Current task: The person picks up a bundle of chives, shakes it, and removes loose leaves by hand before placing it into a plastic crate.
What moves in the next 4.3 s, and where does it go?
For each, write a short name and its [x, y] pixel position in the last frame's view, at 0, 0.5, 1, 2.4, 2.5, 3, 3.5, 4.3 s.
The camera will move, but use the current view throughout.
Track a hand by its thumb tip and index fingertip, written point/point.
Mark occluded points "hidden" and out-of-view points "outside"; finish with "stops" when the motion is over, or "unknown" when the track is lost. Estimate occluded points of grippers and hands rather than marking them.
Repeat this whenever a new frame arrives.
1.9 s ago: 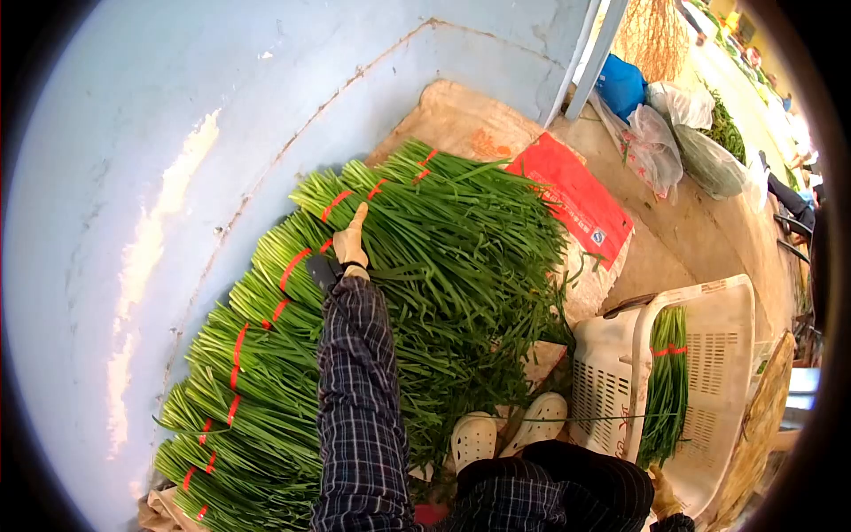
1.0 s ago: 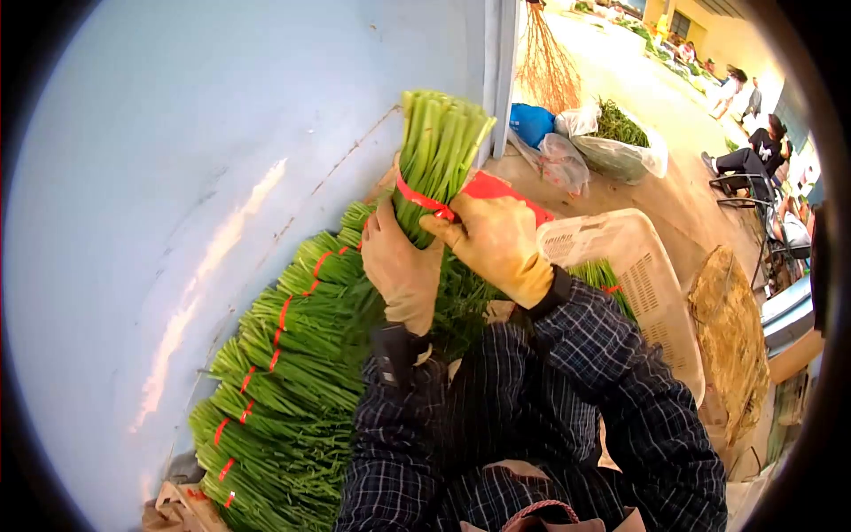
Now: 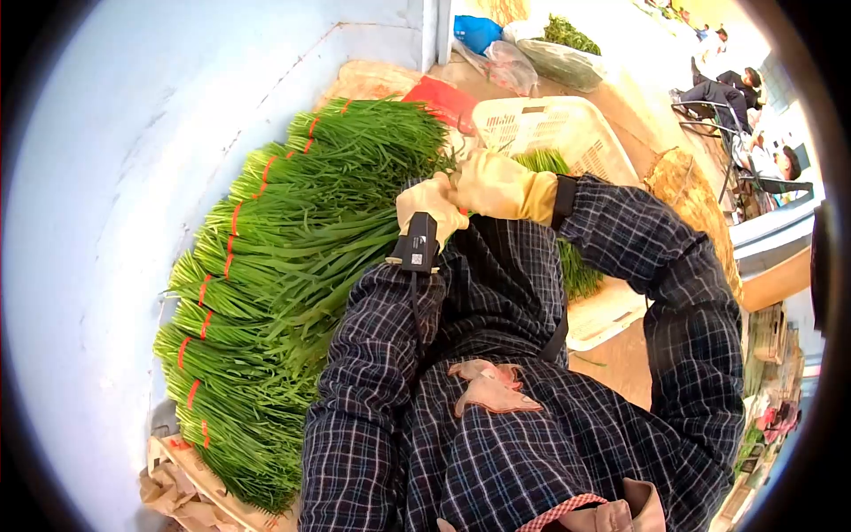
chive bundle with red band: [379, 246] [354, 179] [305, 156] [472, 152] [496, 183] [540, 208] [508, 215] [617, 161]
left hand: [463, 215]/[445, 190] [408, 128]/[347, 104] [347, 205]/[384, 160] [505, 182]/[480, 73] [519, 189]/[512, 93] [559, 214]/[552, 137] [536, 197]/[526, 181] [629, 115]/[613, 99]
right hand: [462, 184]/[462, 173] [394, 105]/[406, 101] [311, 169]/[317, 154] [407, 242]/[396, 225] [419, 249]/[410, 234] [589, 137]/[572, 130] [646, 158]/[648, 117] [643, 103]/[649, 125]

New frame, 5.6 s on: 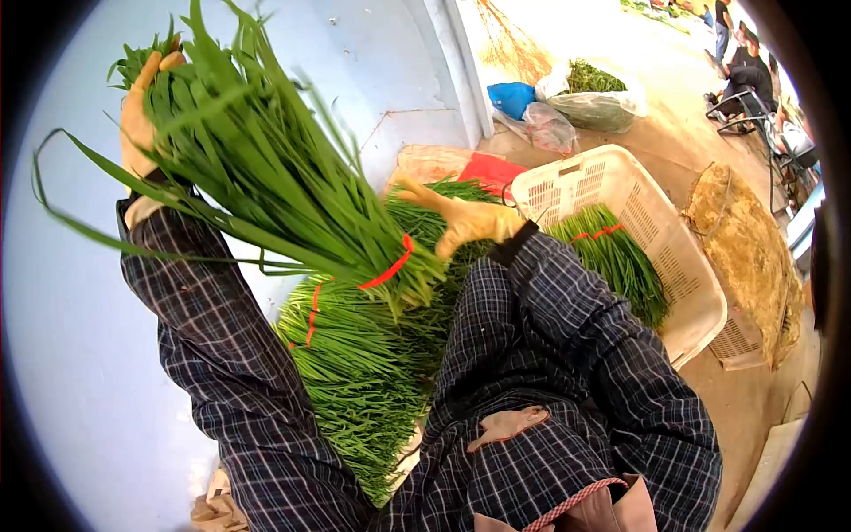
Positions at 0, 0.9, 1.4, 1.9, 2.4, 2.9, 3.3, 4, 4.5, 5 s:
chive bundle with red band: [299, 186] [594, 297] [584, 313] [579, 317] [603, 283] stops
chive bundle with red band: hidden [415, 242] [415, 242] [415, 242] [415, 242] [415, 242] [413, 233] [435, 235] [382, 192] [325, 165]
left hand: [163, 51]/[170, 69] [375, 210]/[363, 199] [374, 279]/[376, 280] [503, 270]/[502, 253] [453, 343]/[456, 340] [473, 369]/[475, 365] [401, 249]/[393, 253] [403, 221]/[392, 222] [396, 182]/[359, 141] [257, 121]/[270, 116]
right hand: [442, 261]/[406, 172] [619, 319]/[625, 293] [608, 330]/[619, 317] [600, 339]/[626, 314] [545, 193]/[542, 178] [400, 225]/[406, 197] [412, 214]/[409, 207] [439, 198]/[439, 171] [346, 140]/[351, 86] [426, 147]/[426, 139]

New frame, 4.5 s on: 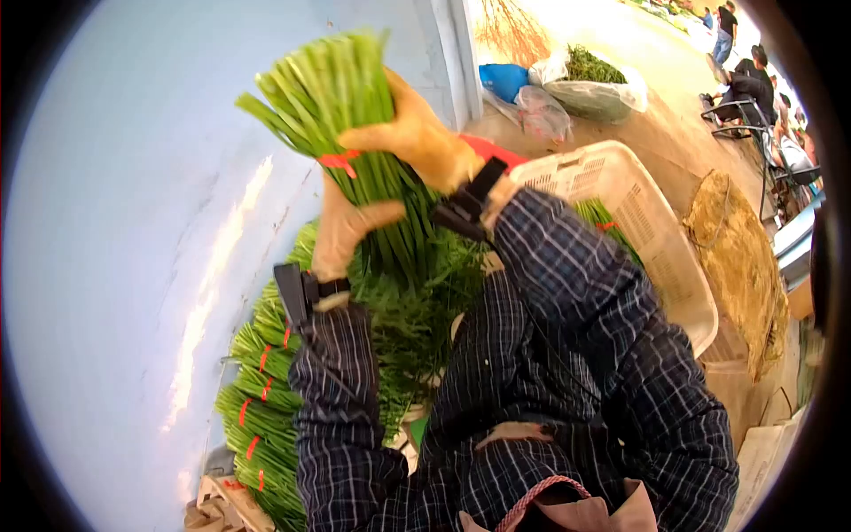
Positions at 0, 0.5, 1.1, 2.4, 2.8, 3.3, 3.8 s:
chive bundle with red band: [376, 193] [305, 158] [249, 136] [260, 142] [266, 134] stops
left hand: [405, 198]/[353, 134] [216, 111]/[235, 100] [135, 133]/[155, 115] [129, 153]/[152, 127] [145, 160]/[169, 139] [139, 163]/[161, 139] [139, 161]/[160, 135]
right hand: [343, 145]/[349, 62] [444, 150]/[439, 135] [471, 226]/[476, 204] [443, 227]/[428, 233] [518, 270]/[505, 251] [496, 135]/[480, 149] [447, 199]/[442, 196]

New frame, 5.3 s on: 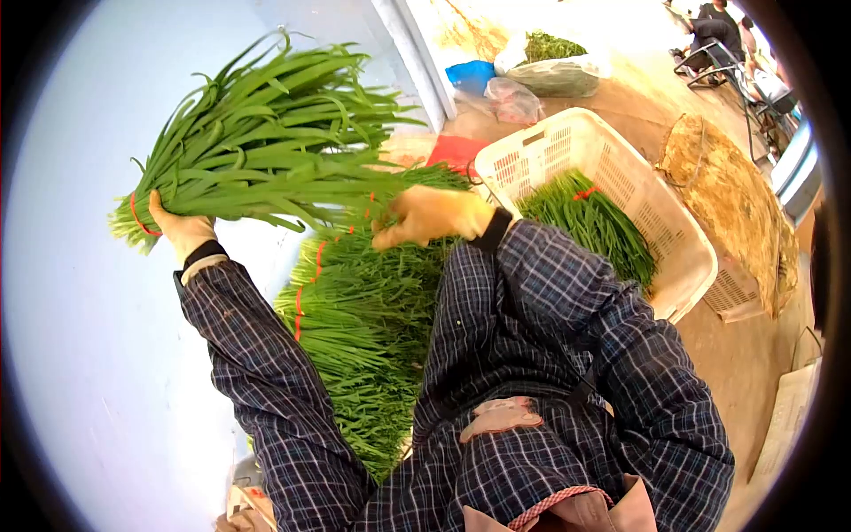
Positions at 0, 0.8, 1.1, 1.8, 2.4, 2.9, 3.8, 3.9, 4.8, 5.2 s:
chive bundle with red band: [253, 160] [252, 136] [246, 153] [231, 183] [457, 257] [464, 272] [474, 262] [475, 261] [303, 124] [453, 153]
left hand: [153, 187]/[170, 166] [156, 182]/[173, 157] [154, 190]/[169, 166] [263, 169]/[242, 128] [470, 278]/[454, 213] [497, 258]/[465, 199] [500, 256]/[464, 201] [500, 258]/[463, 196] [356, 214]/[379, 182] [434, 174]/[464, 149]
right hand: [388, 233]/[393, 228] [416, 126]/[412, 99] [443, 71]/[432, 93] [363, 112]/[364, 53] [489, 225]/[512, 229] [505, 236]/[514, 234] [499, 247]/[503, 243] [499, 248]/[504, 244] [310, 155]/[324, 155] [512, 165]/[534, 174]

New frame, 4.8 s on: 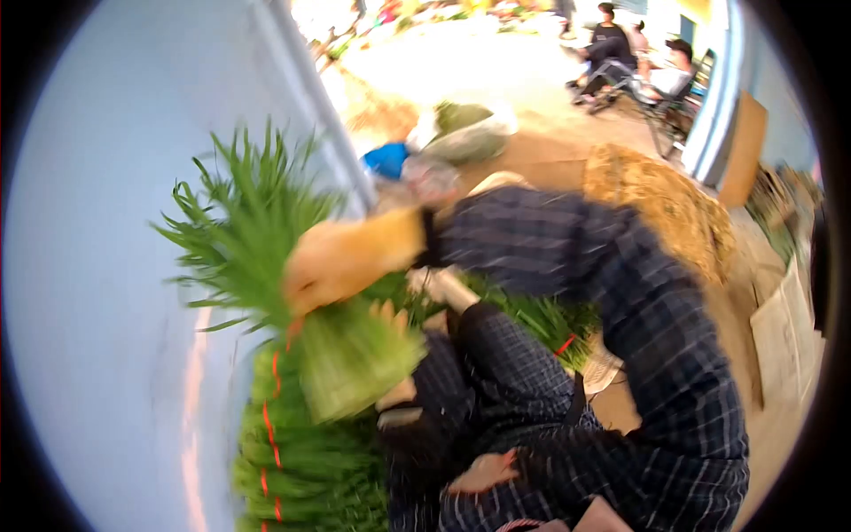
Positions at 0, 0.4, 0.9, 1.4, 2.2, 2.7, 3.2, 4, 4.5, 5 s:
chive bundle with red band: [286, 273] [420, 269] [507, 215] [545, 299] [548, 281] hidden hidden [524, 248] stops
chive bundle with red band: hidden hidden hidden hidden [344, 293] [344, 293] [341, 291] [320, 266] [295, 282] [302, 305]
left hand: [338, 345]/[351, 310] [401, 293]/[422, 262] [504, 229]/[498, 226] [327, 347]/[323, 350] [323, 321]/[311, 323] [307, 363]/[291, 360] unknown
right hand: [304, 307]/[313, 303] [477, 276]/[494, 276] [560, 247]/[543, 219] [580, 320]/[586, 298] [564, 284]/[564, 274] [338, 265]/[327, 246] [319, 302]/[309, 277] [290, 239]/[287, 185] [304, 255]/[307, 247] [333, 256]/[333, 253]

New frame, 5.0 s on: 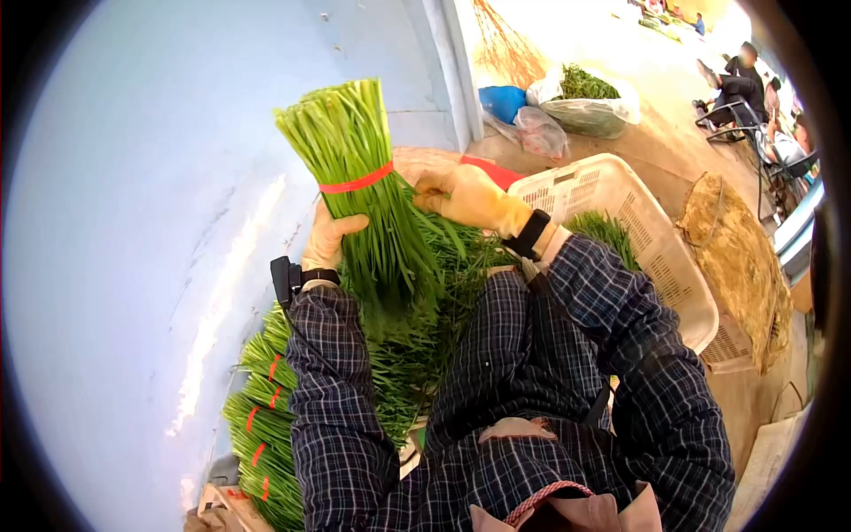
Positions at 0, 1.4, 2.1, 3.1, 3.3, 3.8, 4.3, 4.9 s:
chive bundle with red band: [375, 233] [369, 189] [328, 138] [306, 141] [308, 146] [306, 153] [328, 164] [464, 165]
left hand: [368, 215]/[360, 168] [303, 158]/[322, 139] [276, 109]/[283, 100] [241, 129]/[251, 119] [244, 137]/[255, 125] [239, 155]/[251, 137] [299, 152]/[275, 140] [458, 136]/[448, 109]
right hand: [424, 196]/[426, 192] [465, 241]/[428, 182] [478, 225]/[485, 227] [493, 195]/[484, 208] [456, 240]/[461, 205] [485, 221]/[475, 219] [521, 238]/[519, 198] [524, 158]/[509, 140]

